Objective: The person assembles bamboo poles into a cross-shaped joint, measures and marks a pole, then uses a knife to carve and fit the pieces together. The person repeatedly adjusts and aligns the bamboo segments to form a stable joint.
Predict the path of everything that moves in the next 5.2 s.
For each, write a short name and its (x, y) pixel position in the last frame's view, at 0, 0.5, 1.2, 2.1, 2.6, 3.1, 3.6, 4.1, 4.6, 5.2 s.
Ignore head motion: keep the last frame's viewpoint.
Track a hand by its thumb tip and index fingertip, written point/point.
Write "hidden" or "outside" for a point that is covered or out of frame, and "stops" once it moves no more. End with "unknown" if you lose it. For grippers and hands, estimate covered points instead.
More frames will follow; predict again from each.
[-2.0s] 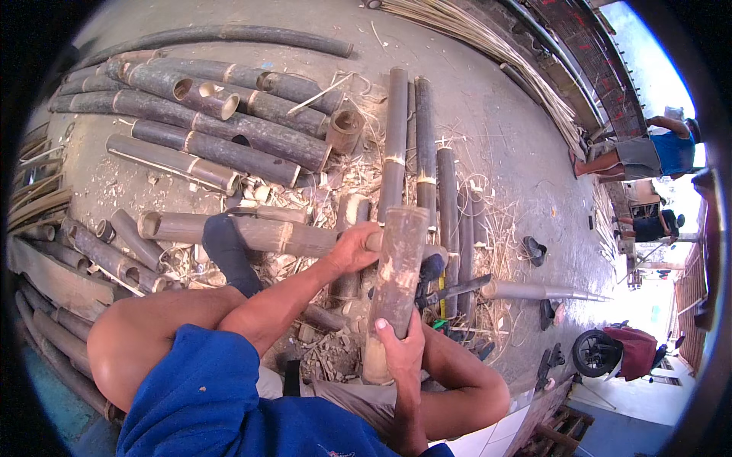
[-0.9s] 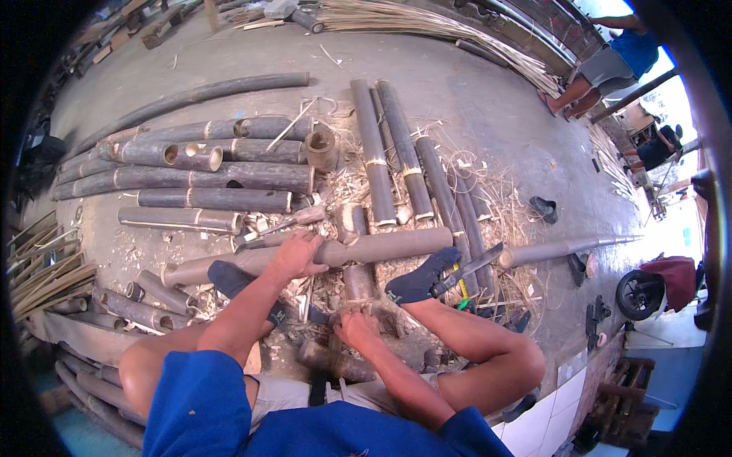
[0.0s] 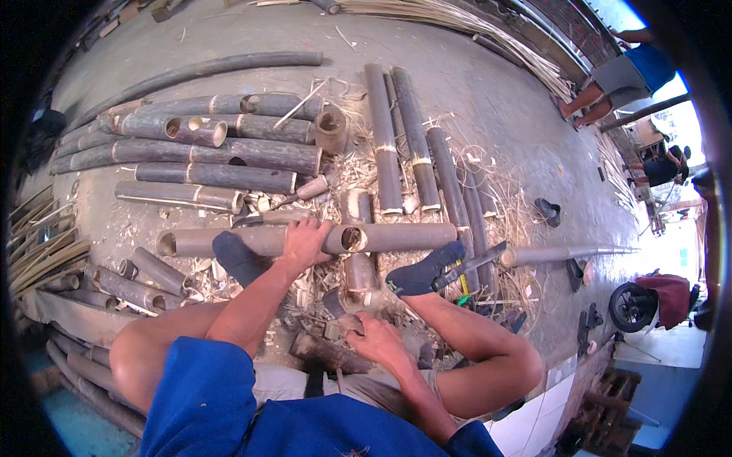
carving knife with wooden handle: (348, 320) (382, 306) (372, 270) (349, 274) (322, 264) (359, 261) (370, 234) (371, 243) (379, 159) (349, 216)
left hand: (325, 257)/(327, 223) (329, 263)/(325, 231) (361, 253)/(332, 232) (338, 264)/(326, 233) (323, 244)/(324, 233) (344, 253)/(324, 234) (356, 243)/(325, 234) (343, 258)/(333, 229) (369, 144)/(378, 174) (328, 192)/(358, 210)
right hand: (350, 333)/(360, 316) (374, 312)/(376, 295) (361, 276)/(363, 274) (340, 289)/(345, 273) (322, 235)/(321, 241) (344, 267)/(345, 267) (374, 253)/(376, 248) (371, 261)/(376, 245) (382, 133)/(385, 129) (326, 185)/(332, 184)

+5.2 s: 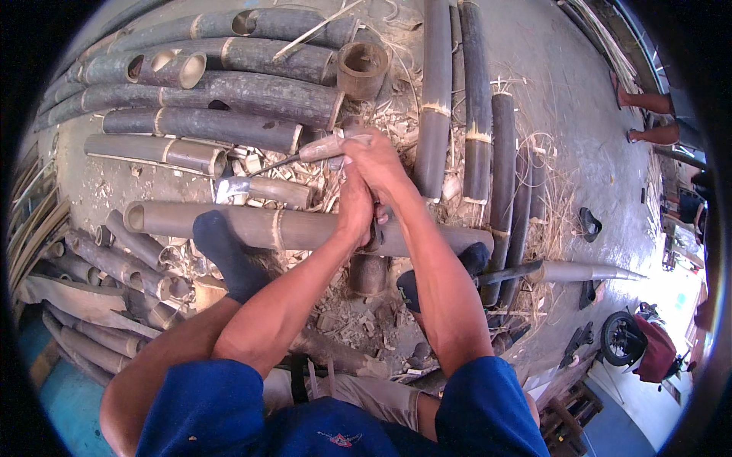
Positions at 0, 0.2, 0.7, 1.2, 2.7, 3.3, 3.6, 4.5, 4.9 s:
long bamboo pole with carved holes: (307, 231) (307, 231) (307, 231) (307, 231) (307, 231) (307, 231) (307, 231) (297, 226) (313, 192)
dark bamboo pole with pale node ring: (436, 97) (436, 97) (436, 97) (436, 97) (440, 100) (401, 217) (475, 75) outside (447, 440)
carving knife with wooden handle: (368, 194) (394, 198) (416, 209) (316, 206) (318, 180) (305, 178) stops
left hand: (345, 158)/(383, 188) (393, 157)/(403, 207) (421, 180)/(400, 213) (308, 203)/(326, 203) (335, 183)/(316, 156) (423, 227)/(406, 191) (466, 228)/(424, 120) (412, 279)/(421, 196) (314, 236)/(313, 186)
right hand: (343, 145)/(352, 141) (397, 143)/(407, 144) (428, 164)/(430, 162) (271, 197)/(269, 181) (419, 180)/(421, 177) (369, 353)/(377, 326) (383, 338)/(407, 306) unknown

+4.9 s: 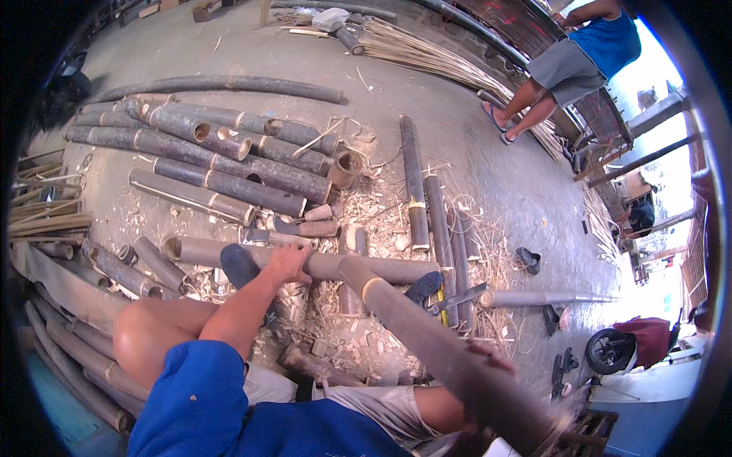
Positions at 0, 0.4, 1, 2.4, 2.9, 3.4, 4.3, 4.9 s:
long bamboo pole with carved holes: (302, 264) (303, 257) (288, 167) (424, 112) (434, 85) (439, 119) (385, 186) (391, 195)
dark bamboo pole with pale node ring: (432, 345) (374, 361) (375, 298) (519, 268) (519, 268) (519, 268) (475, 232) (482, 235)
left hand: (307, 285)/(307, 249) (305, 278)/(310, 244) (297, 197)/(300, 154) (414, 144)/(484, 95) (395, 113)/(421, 37) (401, 155)/(428, 76) (374, 216)/(393, 166) (385, 214)/(401, 160)
right hand: (475, 398)/(483, 350) (403, 448)/(409, 419) (391, 420)/(417, 376) (594, 171)/(592, 184) (614, 181)/(598, 214) (603, 207)/(590, 235) (522, 240)/(518, 254) (521, 225)/(521, 242)

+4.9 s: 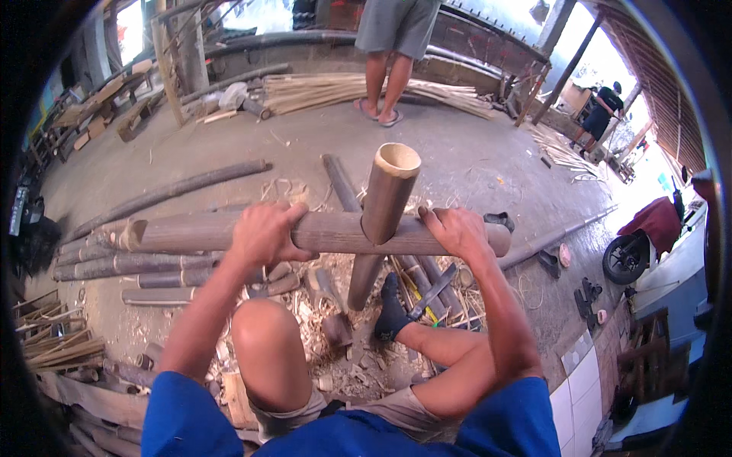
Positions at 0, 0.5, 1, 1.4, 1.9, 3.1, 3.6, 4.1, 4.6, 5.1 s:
long bamboo pole with carved holes: (315, 232) (308, 206) (310, 237) (317, 240) (312, 227) (316, 226) (313, 241) (309, 259) (308, 265) (307, 271)
dark bamboo pole with pale node ring: (377, 231) (376, 207) (361, 227) (373, 226) (372, 202) (373, 194) (363, 214) (364, 234) (360, 230) (360, 237)
left hand: (300, 252)/(296, 204) (284, 238)/(280, 183) (291, 259)/(283, 218) (307, 264)/(300, 224) (292, 259)/(282, 216) (289, 260)/(278, 215) (291, 269)/(278, 231) (301, 280)/(288, 249) (304, 288)/(289, 256) (302, 288)/(286, 252)
right hand: (426, 201)/(443, 214) (411, 180)/(427, 197) (396, 207)/(411, 219) (401, 217)/(411, 224) (391, 198)/(406, 212) (393, 200)/(406, 214) (383, 210)/(398, 220) (380, 232)/(390, 241) (370, 241)/(382, 250) (374, 234)/(386, 240)

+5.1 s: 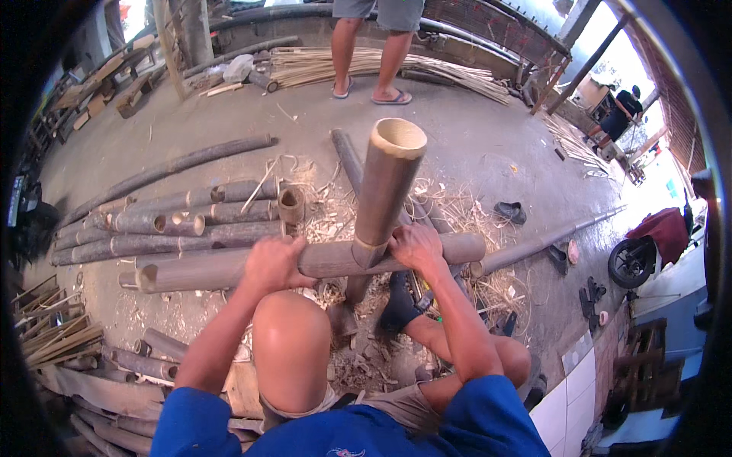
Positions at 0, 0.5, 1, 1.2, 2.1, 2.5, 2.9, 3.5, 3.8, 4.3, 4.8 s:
long bamboo pole with carved holes: (313, 259) (318, 237) (317, 252) (320, 267) (278, 271) (289, 288) (290, 292) (276, 281) (280, 278) (294, 295) (298, 300)
dark bamboo pole with pale node ring: (373, 225) (386, 185) (376, 207) (371, 227) (317, 237) (319, 260) (319, 259) (305, 253) (309, 240) (314, 263) (312, 270)
left hand: (307, 278)/(291, 239) (302, 267)/(295, 221) (304, 282)/(295, 240) (310, 281)/(300, 244) (283, 291)/(269, 261) (295, 304)/(279, 277) (296, 308)/(280, 278) (266, 311)/(249, 279) (265, 310)/(247, 273) (290, 326)/(268, 297) (295, 326)/(271, 307)
right hand: (387, 222)/(400, 228) (404, 218)/(412, 221) (389, 224)/(401, 234) (383, 227)/(397, 236) (343, 338)/(362, 325) (351, 341)/(370, 334) (350, 337)/(366, 331) (434, 273)/(429, 286) (380, 272)/(384, 285) (371, 307)/(377, 313) (361, 311)/(369, 317)

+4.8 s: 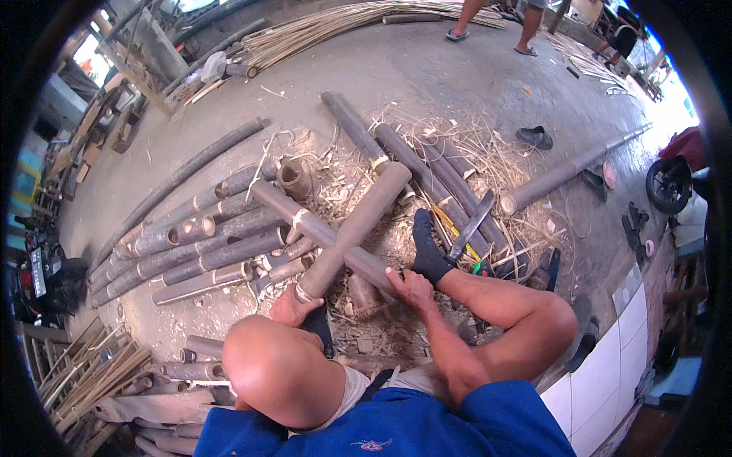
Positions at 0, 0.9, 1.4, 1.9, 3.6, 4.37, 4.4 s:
long bamboo pole with carved holes: (321, 274) (309, 271) (284, 236) (313, 231) (327, 236) stops
dark bamboo pole with pale node ring: (332, 240) (331, 227) (348, 169) (396, 177) (381, 192) (336, 178) (337, 176)
left hand: (323, 303)/(297, 287) (281, 321)/(259, 309) (249, 286)/(224, 255) (266, 268)/(249, 234) (324, 263)/(316, 215) (323, 267)/(305, 226) (324, 266)/(306, 226)
right hand: (390, 273)/(401, 276) (390, 259)/(403, 265) (409, 173)/(426, 152) (370, 68)/(412, 48) (348, 111)/(372, 85) (422, 249)/(436, 220) (425, 259)/(438, 229)

